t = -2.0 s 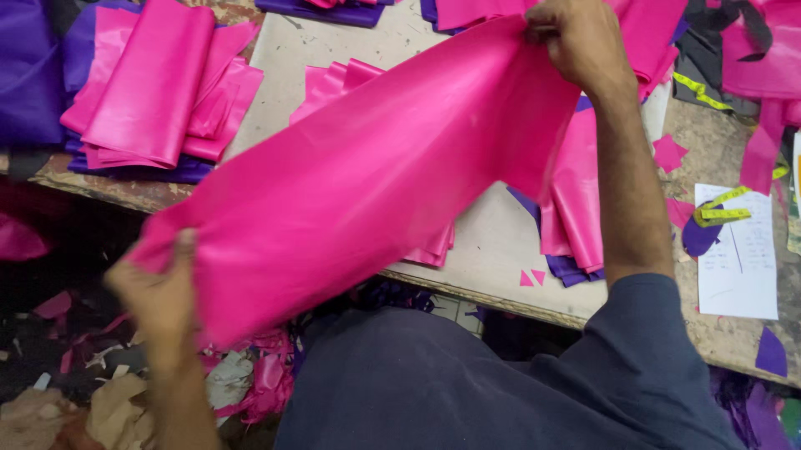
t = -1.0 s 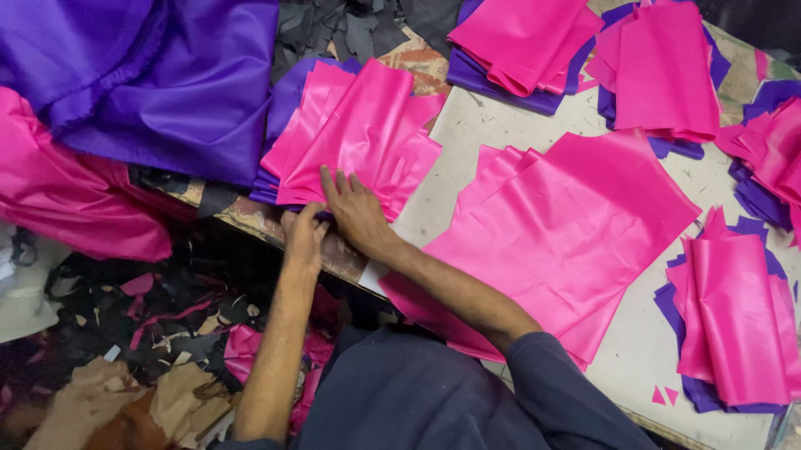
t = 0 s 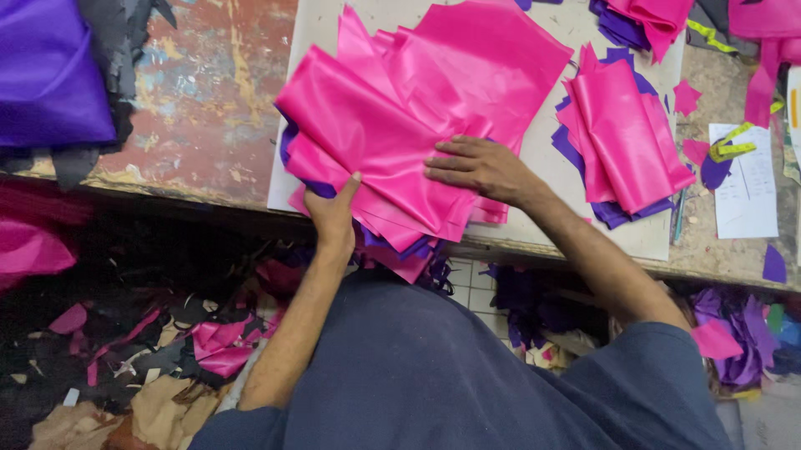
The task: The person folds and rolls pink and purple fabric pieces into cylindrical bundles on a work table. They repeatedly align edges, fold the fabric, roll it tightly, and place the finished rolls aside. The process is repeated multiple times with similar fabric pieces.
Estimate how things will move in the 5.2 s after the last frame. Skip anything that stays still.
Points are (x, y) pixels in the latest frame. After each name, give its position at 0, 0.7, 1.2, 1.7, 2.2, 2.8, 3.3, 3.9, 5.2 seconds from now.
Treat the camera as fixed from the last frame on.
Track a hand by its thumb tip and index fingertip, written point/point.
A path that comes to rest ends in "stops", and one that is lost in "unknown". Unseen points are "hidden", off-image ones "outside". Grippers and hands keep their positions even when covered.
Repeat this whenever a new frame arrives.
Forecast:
large pink fabric sheet: (476, 75) (476, 75) (459, 91) (476, 145) (475, 108) (467, 93) (466, 104) (462, 95) (465, 82)
stack of pink and purple fabric pieces: (382, 150) (402, 176) (431, 171) (475, 192) (477, 189) (427, 149) (435, 163) (422, 148) (442, 94)
left hand: (355, 172)/(322, 155) (369, 220)/(357, 213) (388, 196)/(415, 163) unknown
right hand: (453, 173)/(424, 171) (411, 269)/(412, 209) (428, 188)/(427, 190) (443, 191)/(465, 176) (402, 182)/(421, 158) (426, 155)/(430, 161) (423, 153)/(426, 161) (421, 182)/(453, 156) (457, 140)/(471, 120)

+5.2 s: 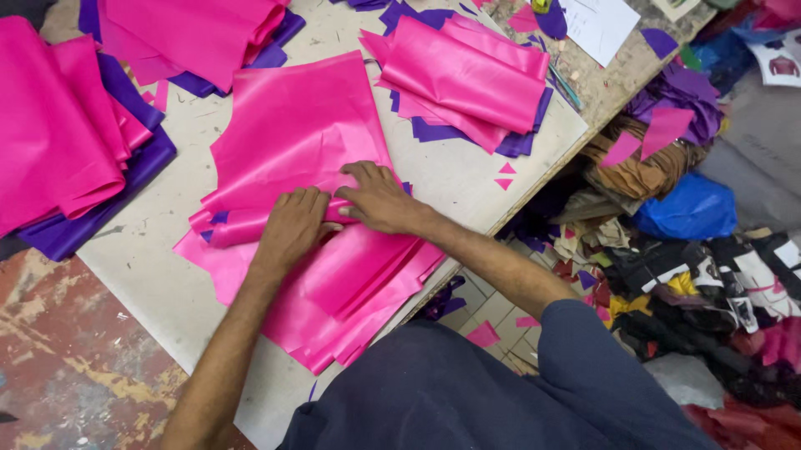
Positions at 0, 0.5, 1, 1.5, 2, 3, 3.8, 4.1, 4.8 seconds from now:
large pink fabric sheet: (300, 169) (301, 147) (313, 138) (317, 121) (274, 96) outside outside outside outside
stack of pink and purple fabric pieces: (294, 215) (302, 185) (303, 162) (297, 139) hidden hidden hidden hidden hidden
stack of pink and purple fabric pieces: (461, 77) (461, 77) (461, 77) (461, 77) (461, 77) (461, 77) (461, 77) (461, 77) (456, 113)
left hand: (341, 229)/(325, 196) (328, 196)/(318, 167) (310, 137)/(303, 132) (300, 105)/(285, 73) (303, 114)/(261, 124) (541, 32)/outside (554, 74)/(518, 37) (565, 93)/(531, 72) (480, 200)/(468, 179)
right hand: (346, 215)/(338, 190) (331, 194)/(323, 164) (330, 171)/(324, 147) (338, 149)/(320, 124) (321, 112)/(309, 66) (505, 63)/(512, 10) (569, 25)/(549, 9) (534, 4)/outside (521, 139)/(495, 116)

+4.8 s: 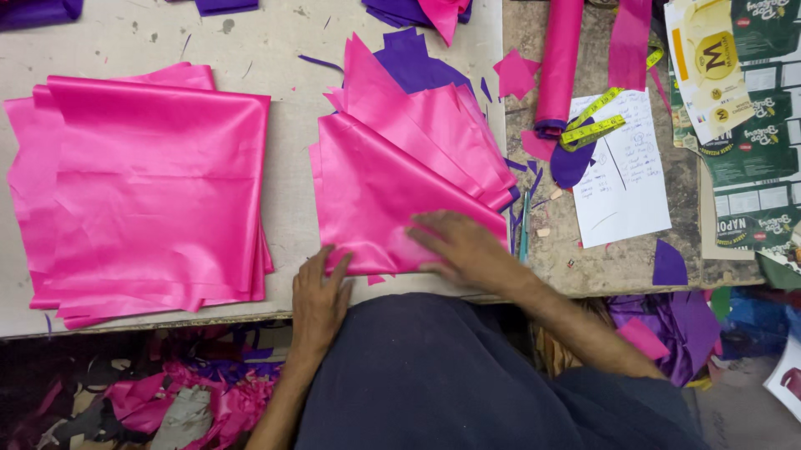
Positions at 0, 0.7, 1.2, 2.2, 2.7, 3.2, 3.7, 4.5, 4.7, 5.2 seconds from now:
large pink fabric sheet: (153, 194) (153, 194) (153, 194) (160, 181) outside outside (171, 179) (187, 186) (190, 182) (193, 183)
stack of pink and purple fabric pieces: (407, 181) (411, 162) (422, 155) (426, 149) (407, 161) stops
left hand: (349, 280)/(349, 252) (417, 219)/(388, 180) (446, 192)/(422, 140) (218, 247)/(211, 235) outside outside (170, 372)/(171, 362) (194, 349)/(163, 351) (191, 350)/(169, 345) (194, 361)/(193, 352)
right hand: (427, 256)/(419, 216) (436, 198)/(451, 160) (452, 181)/(488, 143) (449, 184)/(498, 141) (202, 161)/(199, 98) unknown

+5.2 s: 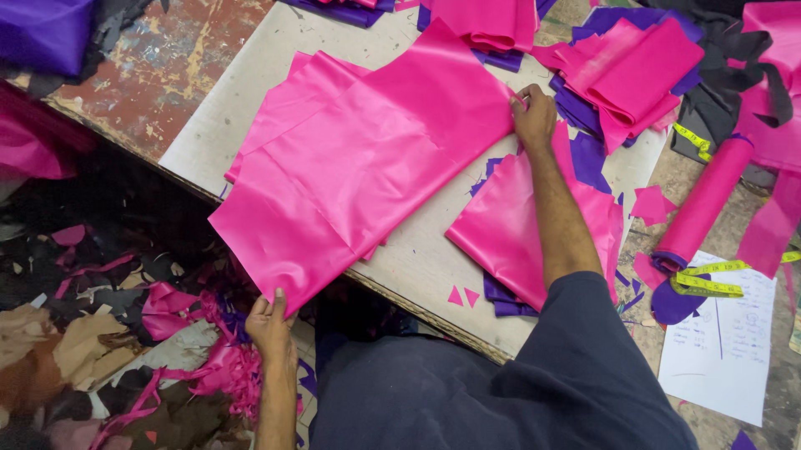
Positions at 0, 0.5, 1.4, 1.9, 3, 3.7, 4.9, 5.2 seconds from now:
large pink fabric sheet: (369, 162) (369, 171) (365, 165) (365, 165) (343, 192) (419, 146) (416, 145) (415, 140)
stack of pink and purple fabric pieces: (532, 225) (532, 225) (539, 233) (538, 236) (441, 126) (320, 199) (348, 160) (342, 161)
left hand: (279, 290)/(280, 284) (279, 299)/(282, 296) (554, 272)/(544, 225) (548, 261)/(536, 219) (276, 247)/(286, 245) (292, 263)/(293, 261) (367, 204)/(384, 189) (349, 217)/(369, 188)
right hand: (508, 91)/(519, 90) (504, 102)/(520, 85) (560, 277)/(620, 272) (549, 275)/(582, 266) (412, 249)/(407, 205) (315, 315)/(329, 253) (375, 224)/(385, 207) (376, 217)/(385, 193)

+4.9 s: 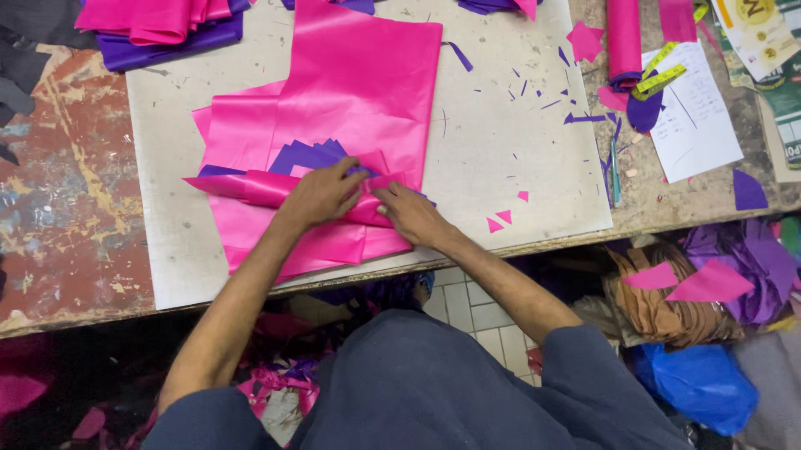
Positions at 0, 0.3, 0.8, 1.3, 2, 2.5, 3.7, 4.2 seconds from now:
large pink fabric sheet: (357, 119) (354, 115) (353, 110) (354, 96) (358, 92) (352, 81) (330, 35) (441, 34)
stack of pink and purple fabric pieces: (313, 175) (311, 180) (313, 164) (322, 144) (324, 124) (331, 105) hidden hidden
left hand: (358, 201)/(362, 178) (353, 223)/(349, 186) (352, 198)/(349, 156) (352, 168)/(352, 127) (349, 155)/(353, 111) (355, 143)/(354, 92) (384, 82)/(358, 72) (488, 113)/(483, 102)
right hand: (380, 213)/(375, 192) (379, 206)/(371, 181) (373, 172)/(366, 155) (373, 160)/(363, 136) (372, 124)/(365, 107) (374, 112)/(376, 96) (387, 67)/(387, 27) (481, 147)/(505, 109)

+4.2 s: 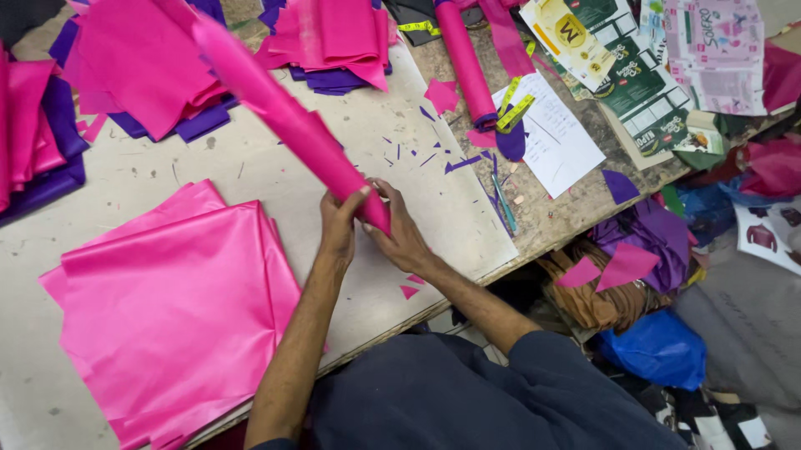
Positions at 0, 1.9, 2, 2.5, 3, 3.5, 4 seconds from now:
large pink fabric sheet: (298, 127) (419, 51) stops
large pink fabric sheet: (169, 319) (112, 211) (196, 226) (239, 286) (229, 291) stops
stack of pink and purple fabric pieces: (328, 40) (328, 40) (328, 40) (328, 40) (328, 40) (323, 11) outside
left hand: (363, 190)/(358, 177) outside outside (101, 425)/(89, 409) (253, 250)/(235, 226) (303, 39)/(300, 55) (310, 8)/(310, 11)
right hand: (368, 221)/(379, 181) (375, 62)/(361, 54) (404, 126)/(383, 124) (417, 256)/(392, 250) (400, 91)/(388, 84) (335, 101)/(323, 22) (342, 33)/(318, 10)

